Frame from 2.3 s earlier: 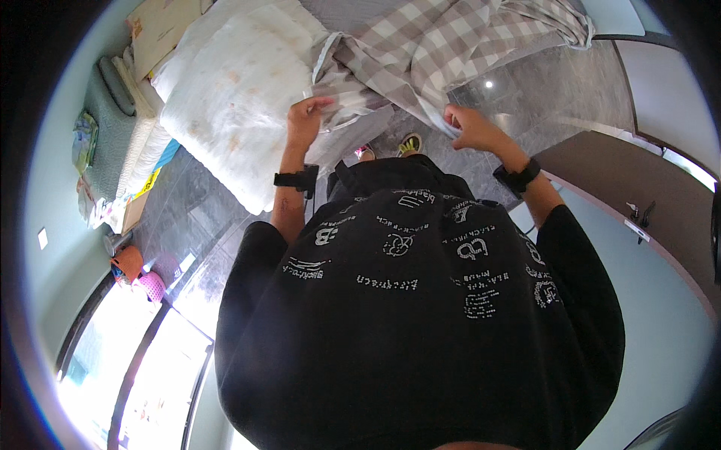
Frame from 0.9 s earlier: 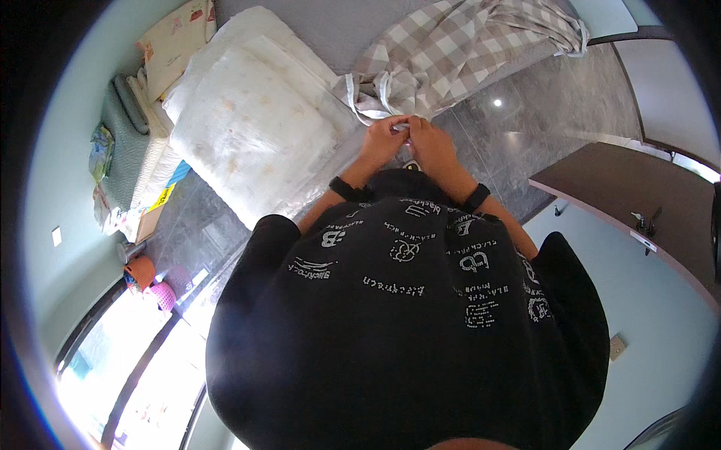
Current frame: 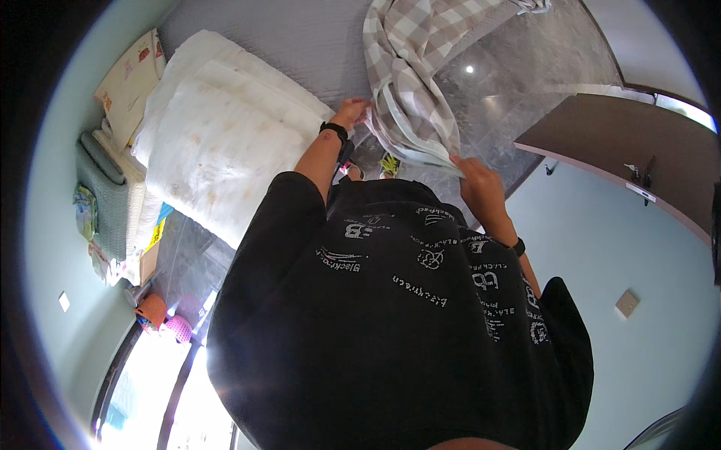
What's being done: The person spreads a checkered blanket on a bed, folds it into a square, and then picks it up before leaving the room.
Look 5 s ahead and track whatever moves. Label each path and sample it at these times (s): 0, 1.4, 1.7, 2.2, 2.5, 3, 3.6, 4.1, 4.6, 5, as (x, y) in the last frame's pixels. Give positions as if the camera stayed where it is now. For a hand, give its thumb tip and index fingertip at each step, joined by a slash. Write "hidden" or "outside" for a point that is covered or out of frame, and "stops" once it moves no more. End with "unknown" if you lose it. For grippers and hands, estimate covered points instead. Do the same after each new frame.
brown and white checkered blanket: (411, 45) (390, 72) (360, 75) (260, 122) (297, 115) (332, 60) (332, 60) (332, 60) (447, 1) outside
left hand: (370, 103)/(366, 99) (230, 143)/(225, 140) (200, 101)/(210, 84) (128, 182)/(127, 173) (183, 152)/(167, 142) (276, 206)/(246, 181) (354, 132)/(322, 114) (485, 39)/(475, 40) (514, 9)/(504, 10) (528, 7)/(517, 3)
right hand: (467, 175)/(454, 158) (434, 211)/(431, 205) (353, 249)/(350, 246) (213, 295)/(210, 288) (262, 277)/(256, 264) (403, 200)/(405, 200) (477, 141)/(475, 146) (537, 79)/(534, 73) (529, 9)/(525, 1) outside

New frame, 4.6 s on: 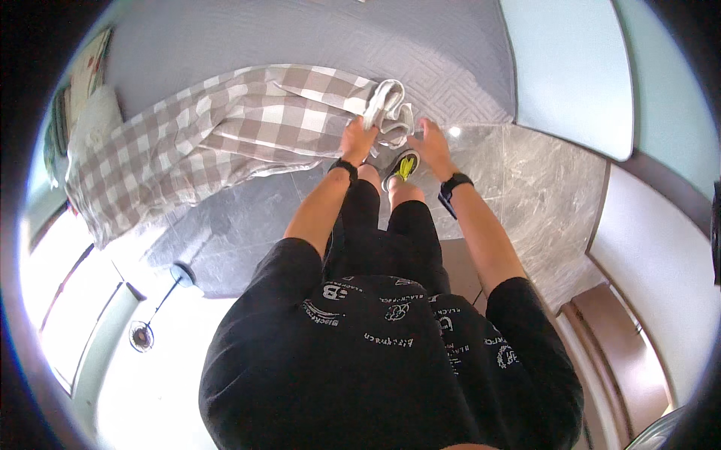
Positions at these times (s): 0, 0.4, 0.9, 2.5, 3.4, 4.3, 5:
brown and white checkered blanket: (231, 121) (232, 125) (265, 122) (244, 99) (252, 109) (269, 99) (177, 144)
left hand: (377, 129)/(364, 124) (383, 139)/(369, 126) (380, 117)/(371, 108) (414, 118)/(401, 138) (402, 133)/(402, 132) (405, 130)/(405, 127) (181, 216)/(194, 209)
right hand: (408, 138)/(420, 118) (377, 106)/(374, 95) (405, 21)/(397, 17) outside outside outside (143, 69)/(152, 65)

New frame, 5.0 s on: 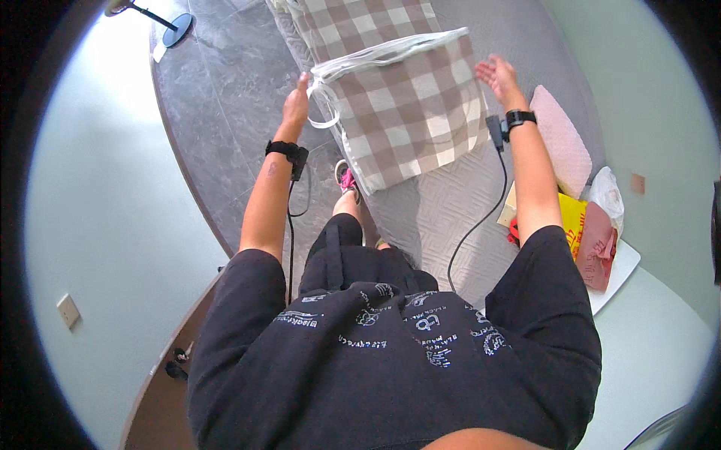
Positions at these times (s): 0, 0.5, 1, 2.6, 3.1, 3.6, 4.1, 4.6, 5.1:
brown and white checkered blanket: (394, 79) (391, 88) (393, 94) (405, 67) (380, 61) (384, 62) (386, 60) (388, 58) (388, 66)
left hand: (308, 82)/(308, 89) (376, 175)/(365, 168) (378, 178)/(373, 177) (305, 83)/(327, 92) (350, 131)/(329, 127) (354, 120)/(348, 122) (355, 115)/(350, 112) (332, 63)/(311, 63) (326, 44)/(313, 46)
right hand: (493, 57)/(488, 59) (466, 142)/(487, 140) (481, 136)/(484, 138) (525, 53)/(510, 55) (454, 113)/(474, 116) (458, 99)/(484, 96) (462, 102)/(462, 105) (458, 68)/(467, 70) (449, 48)/(457, 44)

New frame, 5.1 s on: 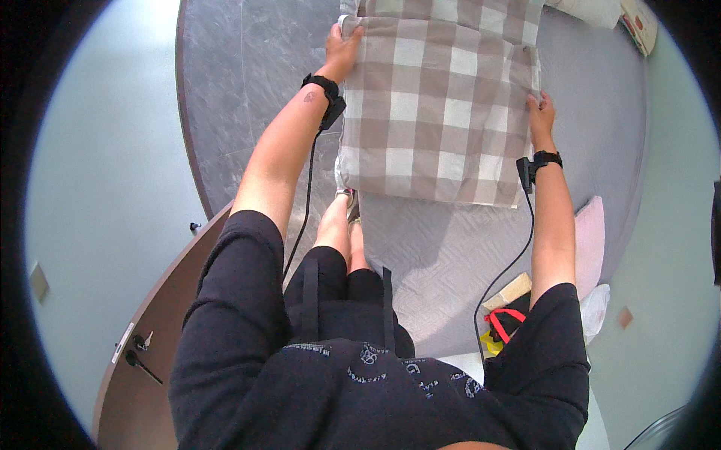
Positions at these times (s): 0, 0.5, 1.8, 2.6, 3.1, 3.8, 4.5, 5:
brown and white checkered blanket: (439, 90) (449, 75) (443, 68) outside outside outside outside hidden
left hand: (367, 35)/(351, 30) (377, 160)/(355, 158) (353, 168)/(344, 157) unknown
right hand: (525, 97)/(534, 93) (502, 174)/(513, 175) (527, 206)/(528, 203) unknown

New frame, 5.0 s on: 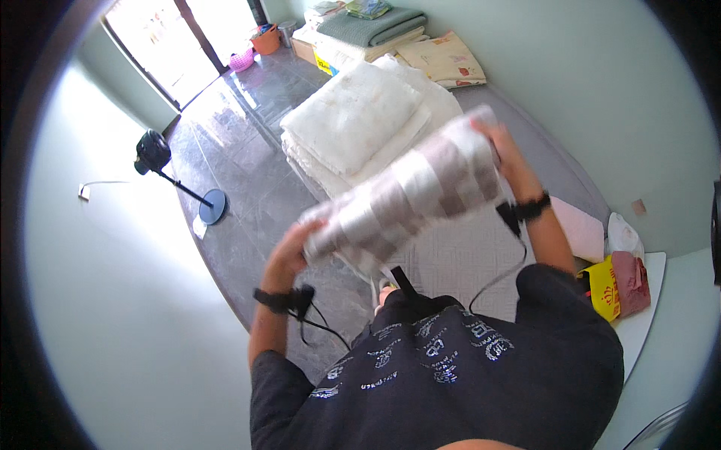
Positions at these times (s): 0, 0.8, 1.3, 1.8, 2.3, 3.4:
brown and white checkered blanket: (403, 191) (356, 110) stops
left hand: (323, 218)/(335, 209) (346, 161)/(344, 171) (345, 190)/(344, 193) (343, 205)/(345, 201) (363, 279)/(360, 277) (582, 442)/(592, 432)
right hand: (475, 121)/(467, 125) (427, 122)/(438, 117) (395, 296)/(395, 307) (363, 360)/(361, 359) (360, 420)/(355, 417) outside

